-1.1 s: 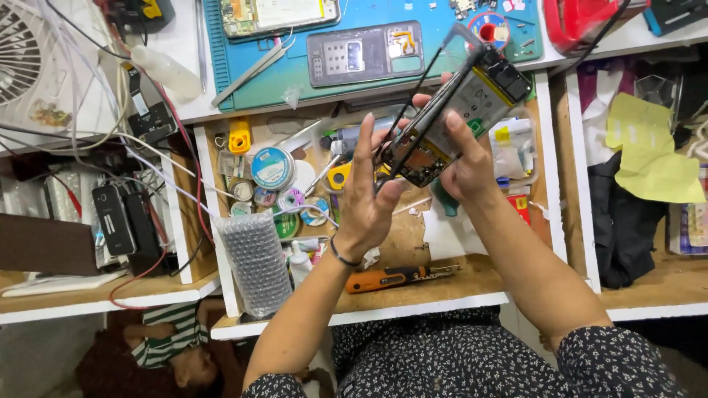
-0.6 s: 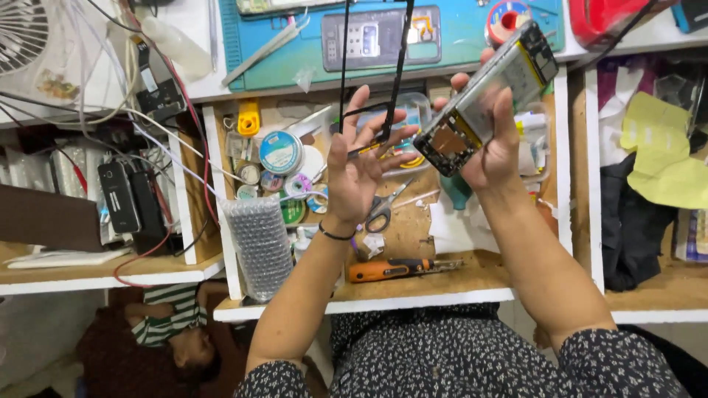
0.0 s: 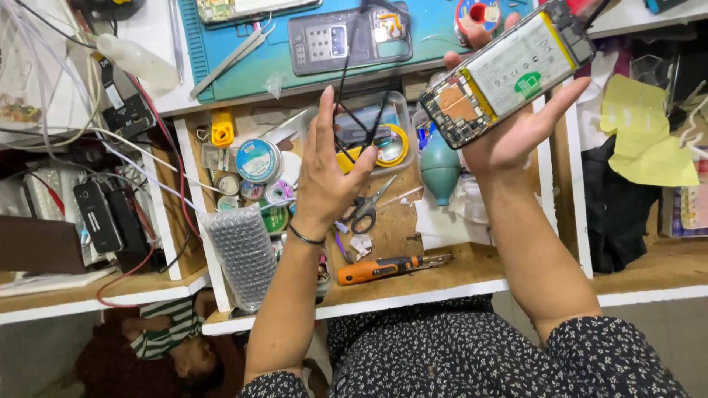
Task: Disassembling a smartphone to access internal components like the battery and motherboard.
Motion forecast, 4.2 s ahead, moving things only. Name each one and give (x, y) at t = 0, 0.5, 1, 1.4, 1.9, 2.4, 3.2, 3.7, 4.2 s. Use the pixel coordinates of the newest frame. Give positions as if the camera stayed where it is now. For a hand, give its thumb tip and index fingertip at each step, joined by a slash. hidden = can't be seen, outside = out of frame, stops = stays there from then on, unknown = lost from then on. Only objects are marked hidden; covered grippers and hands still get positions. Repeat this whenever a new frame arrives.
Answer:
opened smartphone with exposed battery: (506, 75) (511, 85) (496, 97) (443, 116) (354, 140) (370, 137) (373, 136) (371, 134) (384, 130)
thin black phone frame: (370, 75) (381, 142) (410, 130) (441, 116) (354, 140) (370, 137) (373, 136) (371, 134) (384, 130)
left hand: (372, 149)/(329, 93) (358, 183)/(350, 116) (434, 187)/(441, 165) (409, 167)/(403, 129) (334, 142)/(297, 94) (358, 150)/(325, 96) (365, 154)/(322, 95) (367, 139)/(328, 88) (377, 145)/(368, 121)
right hand: (585, 81)/(512, 21) (580, 85)/(516, 19) (549, 123)/(538, 46) (502, 159)/(479, 79) (430, 126)/(350, 156) (416, 132)/(347, 148) (435, 122)/(352, 155) (408, 112)/(355, 142) (388, 135)/(376, 139)

